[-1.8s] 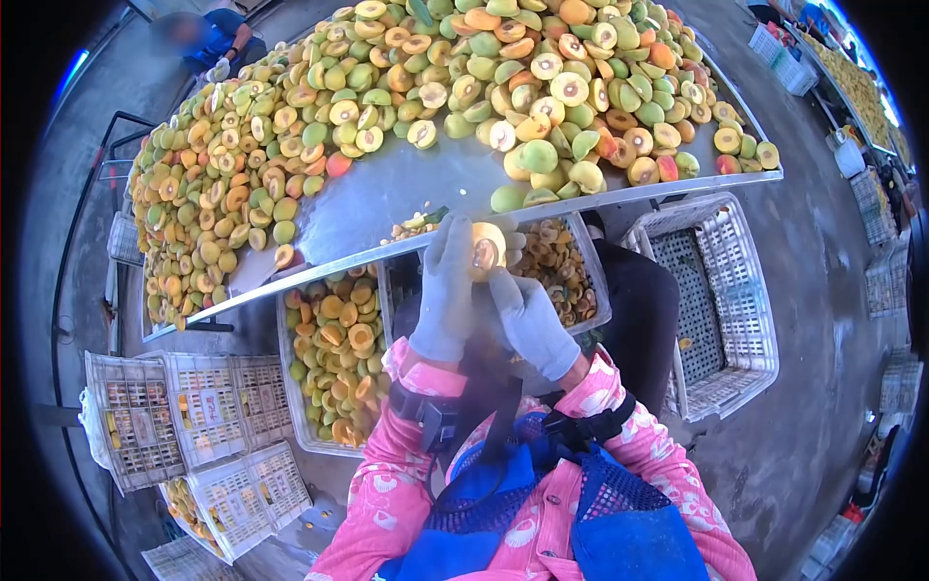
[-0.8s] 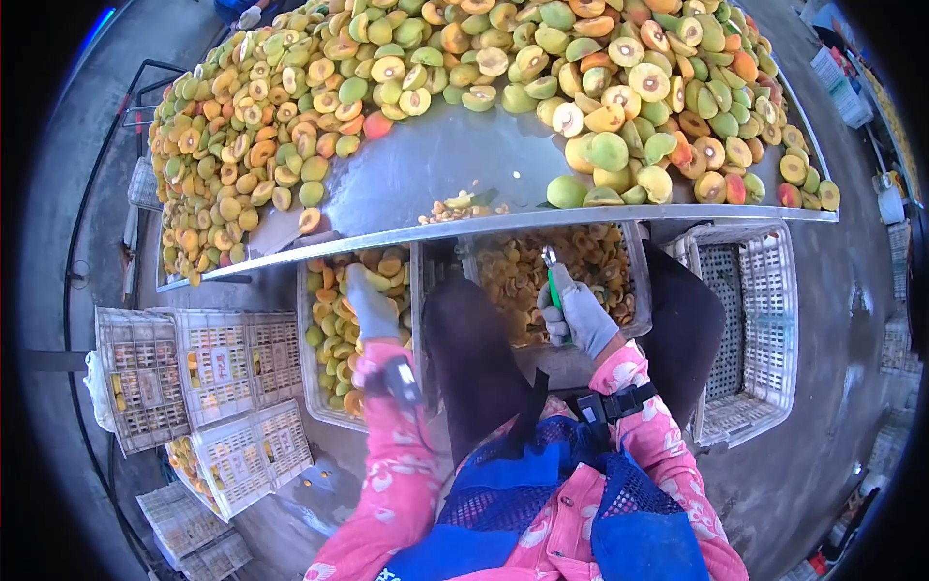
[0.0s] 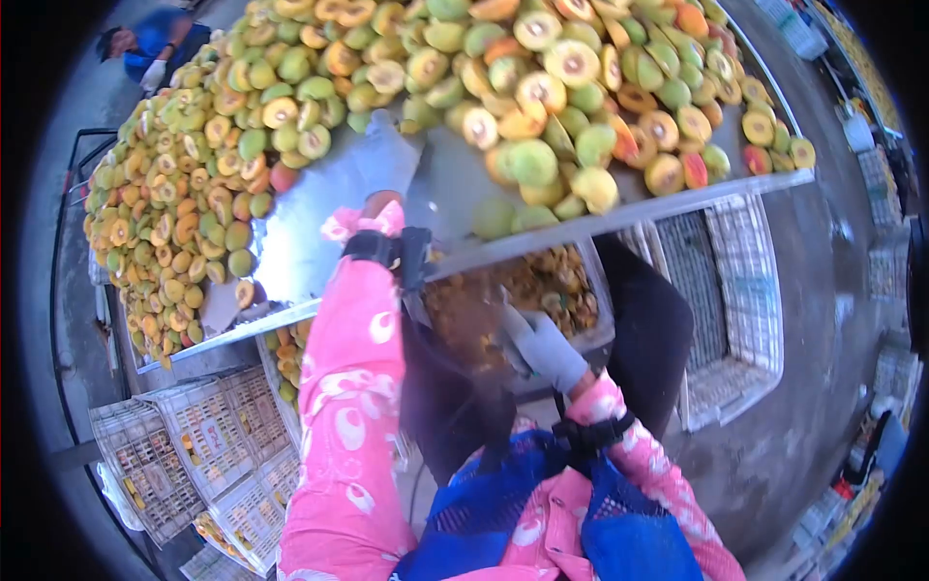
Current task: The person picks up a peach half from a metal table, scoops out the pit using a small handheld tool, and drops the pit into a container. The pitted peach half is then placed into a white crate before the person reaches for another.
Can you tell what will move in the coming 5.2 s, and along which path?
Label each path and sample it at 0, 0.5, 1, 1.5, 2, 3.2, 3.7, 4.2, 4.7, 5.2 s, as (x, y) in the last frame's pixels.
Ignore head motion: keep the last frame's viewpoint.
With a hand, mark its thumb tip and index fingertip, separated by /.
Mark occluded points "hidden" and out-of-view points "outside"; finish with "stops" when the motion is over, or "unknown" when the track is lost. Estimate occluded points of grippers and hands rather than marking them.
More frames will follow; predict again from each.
green-handled pitting tool: (507, 308) (499, 352) (489, 408) (476, 473) hidden (498, 441) (489, 444) (478, 407) (496, 315) (513, 328)
yellow peach half: (402, 274) (443, 373) (426, 478) (479, 464) (524, 461) (487, 387) (479, 403) (470, 357) (382, 332) hidden
left hand: (422, 128)/(389, 120) (408, 344)/(442, 320) (378, 450)/(428, 414) (453, 406)/(484, 405) (481, 401)/(517, 386) (462, 354)/(488, 351) (448, 366)/(478, 354) (440, 312)/(481, 326) (366, 318)/(368, 304) (285, 341)/(283, 331)
right hand: (507, 310)/(502, 340) (461, 391)/(458, 410) (458, 445)/(442, 457) (475, 445)/(473, 496) (502, 445)/(495, 472) (494, 409)/(496, 463) (481, 406)/(484, 465) (471, 378)/(478, 433) (486, 319)/(504, 313) (505, 336)/(516, 332)

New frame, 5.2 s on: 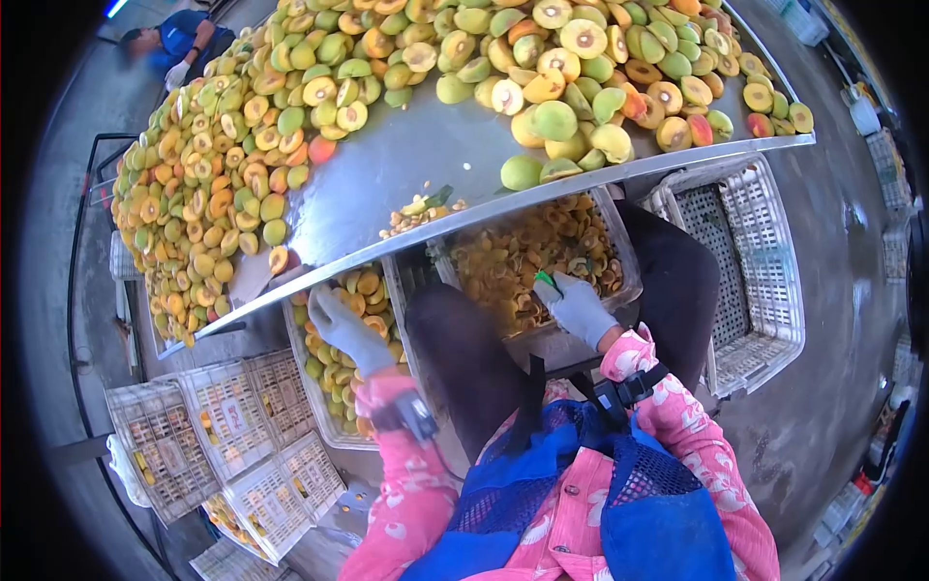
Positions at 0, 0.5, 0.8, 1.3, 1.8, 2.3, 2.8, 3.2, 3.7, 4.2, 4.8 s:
green-handled pitting tool: (544, 279) (584, 271) (549, 273) hidden hidden hidden (521, 362) (519, 353) (519, 265) (550, 272) (545, 284)
green-skinned peach half: (555, 121) (556, 117) (512, 223) (504, 312) (500, 313) (501, 299) (509, 291) (518, 295) (389, 283) hidden hidden
left hand: (321, 290)/(318, 285) (579, 126)/(546, 97) (476, 201)/(508, 200) (449, 303)/(500, 291) (464, 323)/(489, 278) (467, 272)/(512, 273) (485, 273)/(510, 273) (496, 269)/(526, 276) (387, 271)/(375, 262) (376, 306)/(367, 299) (361, 263)/(355, 260)
right hand: (537, 284)/(547, 285) (578, 280)/(572, 278) (544, 288)/(540, 288) (517, 325)/(510, 329) (519, 337)/(508, 338) (507, 318)/(502, 359) (515, 323)/(517, 386) (519, 320)/(527, 377) (511, 265)/(528, 259) (539, 277)/(549, 266) (535, 289)/(544, 286)

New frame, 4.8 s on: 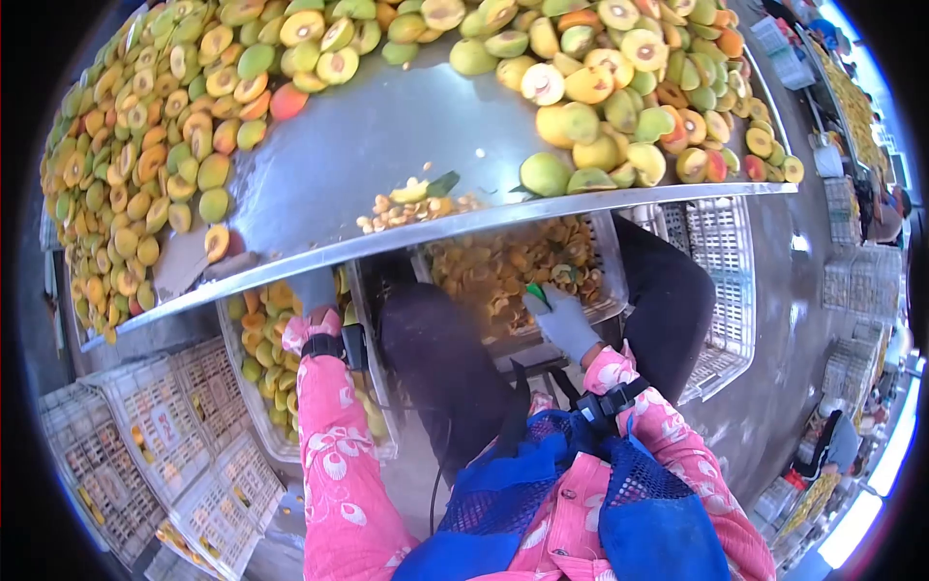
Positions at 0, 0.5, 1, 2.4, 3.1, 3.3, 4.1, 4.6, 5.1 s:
green-handled pitting tool: (536, 293) (557, 286) (589, 299) (599, 382) (575, 283) (569, 282) (574, 364) (570, 386) hidden
green peach half: (544, 174) (567, 171) (521, 179) (521, 179) (511, 176) (509, 175) (588, 366) (583, 382) (589, 359)
left hand: (312, 248)/(304, 243) (588, 211)/(597, 184) (506, 127)/(472, 123) (578, 294)/(605, 302) (533, 156)/(488, 135) (527, 152)/(496, 147) (585, 372)/(564, 301) (560, 383)/(574, 312) (583, 349)/(594, 316)
right hand: (527, 298)/(532, 294) (550, 291)/(549, 294) (585, 310)/(576, 306) (608, 346)/(597, 408) (570, 286)/(568, 279) (567, 292)/(559, 294) (583, 382)/(567, 383) (587, 400)/(567, 393) (581, 380)/(555, 399)

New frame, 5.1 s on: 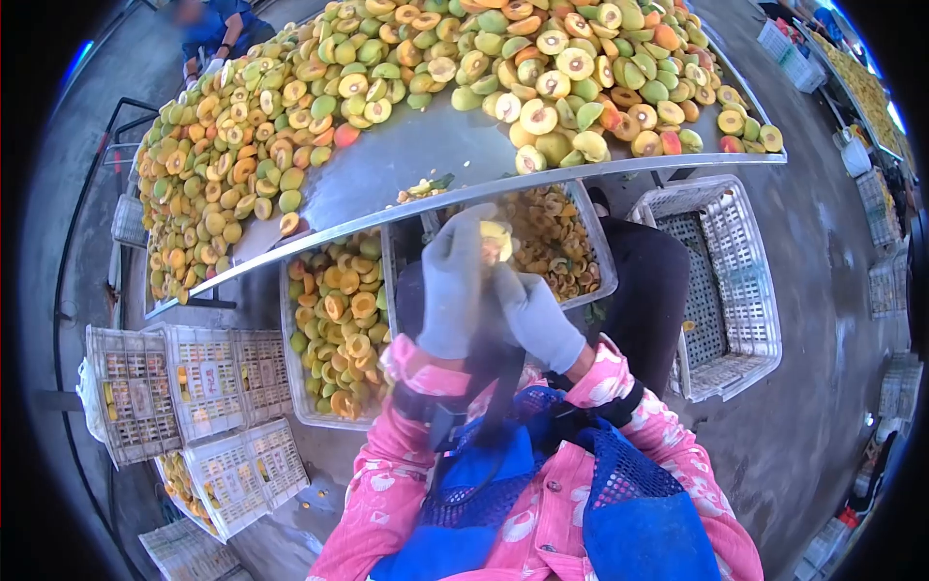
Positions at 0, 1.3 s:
green peach half: (493, 241) (368, 279)
left hand: (474, 219)/(495, 212) (368, 278)/(360, 273)
right hand: (498, 267)/(491, 297) (518, 245)/(528, 252)

